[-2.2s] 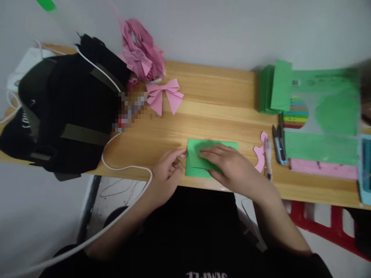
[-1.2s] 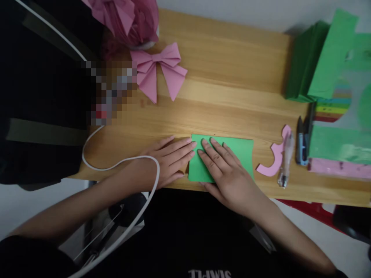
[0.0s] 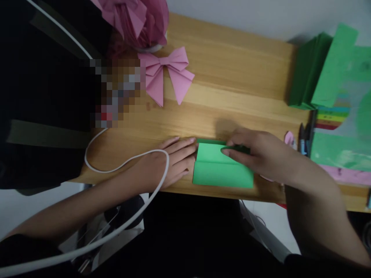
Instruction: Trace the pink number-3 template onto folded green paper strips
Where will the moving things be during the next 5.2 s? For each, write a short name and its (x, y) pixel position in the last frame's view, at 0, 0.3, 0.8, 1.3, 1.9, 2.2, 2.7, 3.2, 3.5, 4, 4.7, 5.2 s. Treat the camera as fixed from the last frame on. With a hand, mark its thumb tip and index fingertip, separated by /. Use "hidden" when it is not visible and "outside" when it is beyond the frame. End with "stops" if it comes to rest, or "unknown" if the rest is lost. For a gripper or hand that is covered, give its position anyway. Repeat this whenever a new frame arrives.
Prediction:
left hand: (188, 168)/(197, 157) (187, 165)/(195, 157) (188, 166)/(198, 151) (192, 170)/(200, 153) (191, 167)/(199, 152) (191, 166)/(198, 152) (183, 161)/(198, 153) (185, 161)/(199, 153) (185, 161)/(199, 153) (185, 161)/(199, 153) (184, 161)/(199, 153) (185, 159)/(195, 148)
right hand: (223, 149)/(227, 155) (223, 143)/(225, 151) (223, 142)/(223, 150) (223, 142)/(224, 150) (223, 142)/(225, 150) (222, 142)/(224, 149) (216, 149)/(217, 144) (199, 176)/(198, 161) (199, 177)/(196, 162) (198, 179)/(195, 163) (209, 155)/(215, 141) (224, 155)/(227, 157)

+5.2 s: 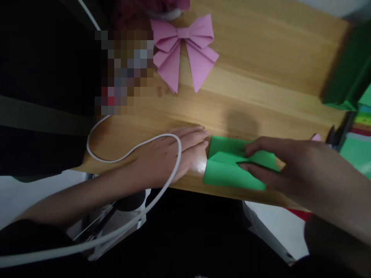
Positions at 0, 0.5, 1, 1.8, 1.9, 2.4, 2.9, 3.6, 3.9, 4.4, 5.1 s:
left hand: (197, 156)/(210, 145) (199, 167)/(206, 162) (197, 169)/(211, 165) (206, 167)/(208, 165) (205, 167)/(207, 166) (206, 166)/(208, 166) (206, 166)/(206, 168) (201, 170)/(208, 166) (203, 172)/(210, 159) (210, 174)/(215, 152) (210, 173)/(213, 152)
right hand: (245, 156)/(245, 158) (241, 177)/(231, 161) (243, 175)/(234, 167) (248, 172)/(235, 157) (248, 172)/(236, 157) (242, 179)/(231, 159) (241, 179)/(231, 163) (238, 144)/(244, 151) stops

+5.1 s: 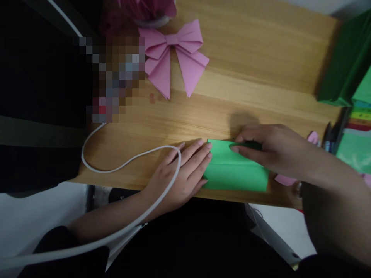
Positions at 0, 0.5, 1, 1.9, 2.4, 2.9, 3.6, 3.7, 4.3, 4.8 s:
left hand: (207, 178)/(210, 155) (206, 174)/(209, 157) (205, 174)/(210, 157) (201, 171)/(209, 154) (201, 170)/(209, 153) (200, 170)/(209, 154) (194, 176)/(203, 166) (194, 177)/(204, 163) (198, 190)/(202, 165) (200, 189)/(201, 164)
right hand: (234, 146)/(239, 152) (234, 147)/(238, 153) (233, 146)/(238, 152) (205, 181)/(204, 164) (207, 182)/(206, 163) (211, 178)/(207, 166) (206, 185)/(208, 164) (206, 185)/(208, 164) (216, 187)/(222, 164) (254, 184)/(278, 165)

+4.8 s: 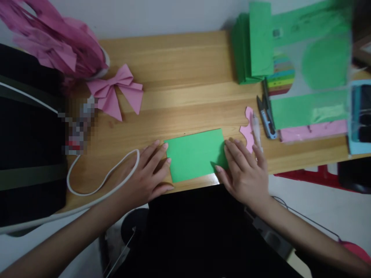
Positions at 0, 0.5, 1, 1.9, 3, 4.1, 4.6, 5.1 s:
left hand: (172, 184)/(168, 163) (173, 161)/(163, 144) (167, 169)/(170, 165) (166, 170)/(170, 167) (164, 163)/(167, 165) (167, 166)/(163, 171) (171, 172)/(170, 163) (171, 173)/(170, 164)
right hand: (215, 165)/(222, 143) (192, 151)/(185, 130) (192, 177)/(186, 171) (190, 172)/(180, 162) (192, 166)/(182, 160) (188, 160)/(184, 159) (180, 146)/(177, 142) (181, 176)/(170, 164)

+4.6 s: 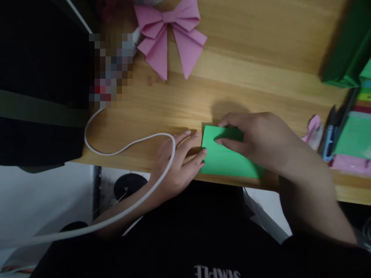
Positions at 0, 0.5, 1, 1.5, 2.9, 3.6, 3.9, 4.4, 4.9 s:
green paper sheet: (233, 152) (238, 152) (236, 154) (235, 154) (235, 155) (233, 162) (279, 176) (233, 159) (231, 162)
left hand: (202, 160)/(205, 150) (202, 161)/(203, 151) (201, 164)/(204, 152) (189, 160)/(199, 151) (202, 155)/(197, 152) (212, 148)/(214, 137) (225, 202)/(231, 197) (228, 197)/(245, 207) (230, 175)/(228, 144)
right hand: (220, 134)/(216, 129) (214, 168)/(210, 152) (208, 173)/(210, 148) (207, 174)/(210, 148) (247, 176)/(270, 155) (247, 154)/(250, 149) (315, 188)/(334, 190) (279, 181)/(272, 145) (240, 137)/(225, 135)

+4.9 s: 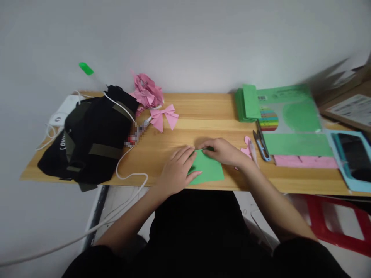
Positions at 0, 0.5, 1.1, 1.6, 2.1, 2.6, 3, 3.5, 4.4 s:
green paper sheet: (203, 166) (202, 171) (205, 166) (204, 157) (197, 156) (199, 157) (199, 157) (202, 165) (200, 167)
left hand: (202, 172)/(198, 155) (200, 192)/(202, 164) (197, 177)/(196, 169) (194, 154)/(192, 142) (211, 162)/(219, 155) (210, 164)/(218, 159) (210, 163)/(220, 155) (209, 168)/(210, 170) (215, 175)/(219, 170)
right hand: (203, 151)/(196, 152) (236, 165)/(233, 160) (224, 171)/(216, 165) (221, 161)/(219, 157) (225, 161)/(222, 151) (225, 169)/(223, 160) (223, 162)/(220, 152) (226, 168)/(215, 155) (222, 174)/(217, 150)

